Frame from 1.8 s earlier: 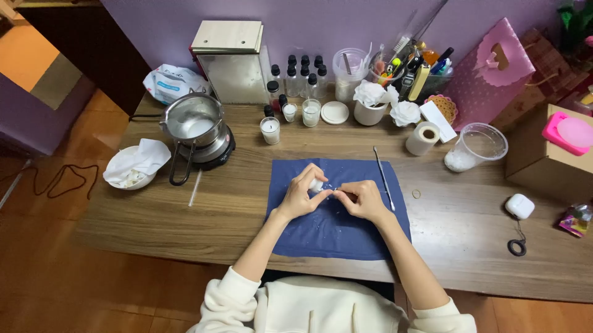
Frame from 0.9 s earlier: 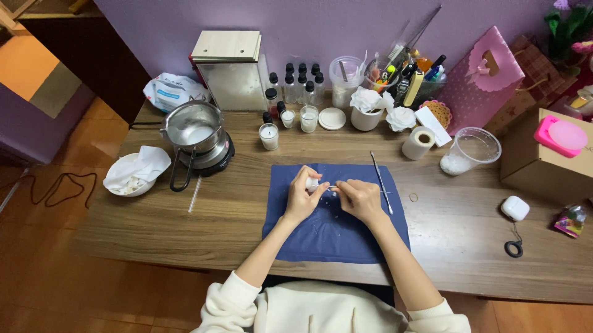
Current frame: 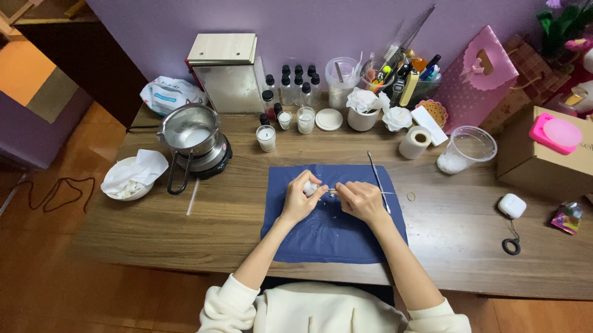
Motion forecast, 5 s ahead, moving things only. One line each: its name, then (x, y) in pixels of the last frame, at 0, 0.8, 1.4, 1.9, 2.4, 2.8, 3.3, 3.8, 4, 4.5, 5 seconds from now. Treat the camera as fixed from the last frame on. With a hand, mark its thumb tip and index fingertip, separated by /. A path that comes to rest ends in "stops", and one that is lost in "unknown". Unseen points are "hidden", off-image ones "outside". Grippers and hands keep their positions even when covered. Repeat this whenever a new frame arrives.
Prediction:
small white wax figurine candle: (309, 188) (311, 191) (299, 183) (305, 184) (310, 175) (310, 176) (311, 178) stops
left hand: (326, 186)/(318, 186) (329, 190)/(317, 190) (316, 179)/(308, 178) (322, 186)/(314, 180) (305, 173)/(311, 162) (308, 176)/(312, 160) (321, 192)/(314, 168) (306, 177)/(311, 171) (312, 184)/(318, 168) (327, 193)/(315, 172) (329, 193)/(317, 165)
right hand: (342, 186)/(338, 189) (340, 188)/(342, 190) (338, 188)/(345, 187) (342, 184)/(349, 184) (347, 180)/(346, 180) (340, 184)/(341, 185) (335, 188)/(337, 189) (333, 191)/(337, 196) (332, 190)/(338, 196) (332, 191)/(338, 198) (334, 191)/(333, 196)

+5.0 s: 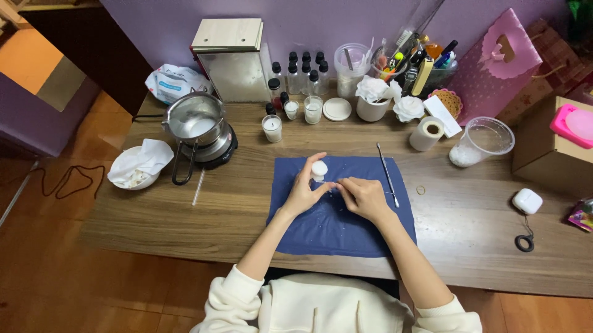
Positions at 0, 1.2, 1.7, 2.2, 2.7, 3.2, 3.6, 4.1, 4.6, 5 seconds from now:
thin metal carving tool: (355, 188) (355, 186) (356, 185) (356, 185) (355, 185) (353, 187) (353, 186) (360, 185) (361, 183) (367, 179)
left hand: (336, 185)/(325, 155) (331, 180)/(320, 162) (329, 179)/(319, 163) (330, 178)/(320, 164) (329, 177)/(318, 164) (328, 178)/(318, 165) (327, 176)/(315, 163) (329, 173)/(320, 166) (323, 170)/(314, 158) (324, 174)/(312, 157)
right hand: (341, 183)/(340, 187) (339, 181)/(338, 187) (339, 180)/(341, 188) (341, 180)/(342, 188) (340, 179)/(341, 188) (336, 182)/(340, 191) (336, 180)/(339, 189) (341, 178)/(339, 180) (343, 177)/(343, 177) (350, 173)/(351, 173)

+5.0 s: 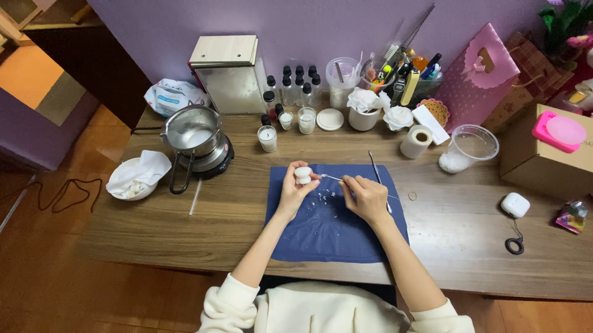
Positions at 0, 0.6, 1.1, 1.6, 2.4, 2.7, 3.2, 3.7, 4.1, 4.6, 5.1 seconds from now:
left hand: (318, 182)/(306, 166) (317, 182)/(304, 166) (316, 179)/(304, 166) (304, 176)/(301, 163) (314, 183)/(313, 168) (317, 193)/(312, 167) (329, 191)/(316, 173) (327, 188)/(315, 174) (327, 187)/(315, 175) (327, 187)/(318, 176) (329, 192)/(315, 174)
right hand: (343, 180)/(344, 181) (339, 184)/(340, 184) (337, 187)/(338, 186) (339, 186)/(338, 185) (336, 186)/(335, 186) (337, 185)/(336, 184) (333, 190)/(335, 191) stops

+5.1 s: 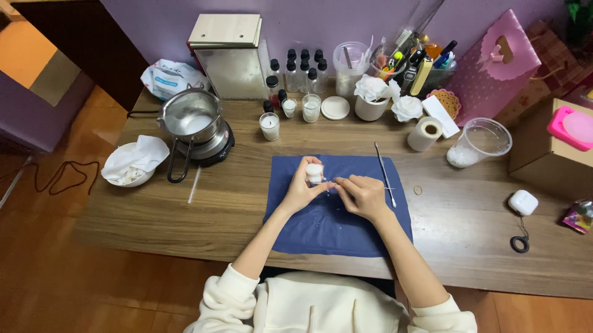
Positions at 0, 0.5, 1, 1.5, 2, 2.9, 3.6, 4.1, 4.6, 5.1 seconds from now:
left hand: (333, 184)/(319, 165) (334, 188)/(318, 166) (334, 190)/(321, 169) (333, 188)/(321, 170) (331, 183)/(320, 169) (330, 178)/(318, 168) (334, 183)/(318, 166) (332, 179)/(319, 167) (317, 172)/(313, 160) (322, 183)/(321, 168)
right hand: (336, 183)/(337, 184) (337, 183)/(339, 189) (336, 185)/(339, 198) (336, 184)/(337, 196) (333, 182)/(337, 193) (335, 177)/(341, 189) (337, 179)/(343, 193) (336, 179)/(341, 190) (348, 174)/(350, 178) (344, 179)/(351, 186)

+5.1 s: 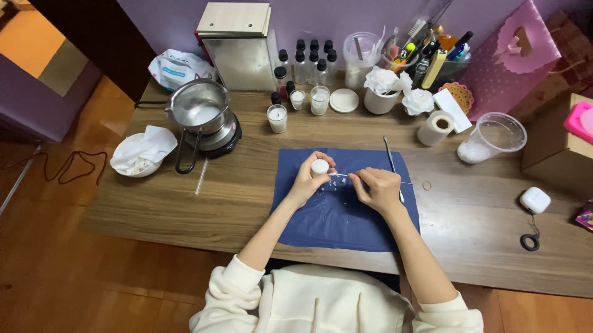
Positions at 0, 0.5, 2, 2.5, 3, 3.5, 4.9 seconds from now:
left hand: (329, 177)/(329, 162) (323, 166)/(327, 157) (327, 165)/(335, 155) (340, 179)/(339, 173) (332, 169)/(336, 166) (333, 171)/(328, 165) (339, 180)/(333, 153)
right hand: (352, 174)/(359, 181) (354, 171)/(358, 178) (345, 179)/(353, 181) (348, 175)/(360, 180) (354, 172)/(364, 179) (355, 170)/(365, 177) (345, 176)/(344, 182)

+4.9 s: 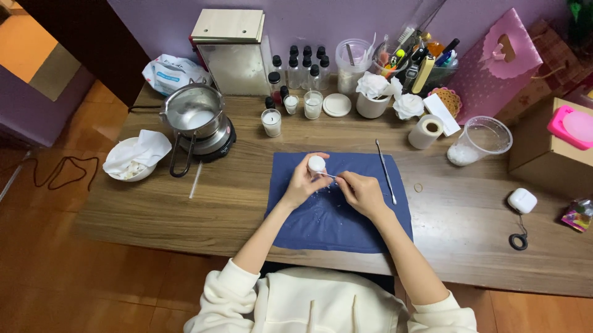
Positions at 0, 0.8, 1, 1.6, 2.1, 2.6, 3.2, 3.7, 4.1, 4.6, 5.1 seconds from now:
small white wax figurine candle: (316, 166) (318, 171) (319, 171) (319, 172) (319, 173) (318, 173) (317, 175) (316, 176) stops
left hand: (333, 180)/(327, 154) (337, 183)/(325, 165) (338, 185)/(327, 168) (336, 181)/(326, 169) (336, 180)/(327, 171) (336, 180)/(326, 172) (337, 181)/(325, 177) (337, 182)/(323, 179) (336, 182)/(322, 181) stops
right hand: (338, 177)/(338, 183) (333, 182)/(345, 197) (337, 180)/(349, 196) stops

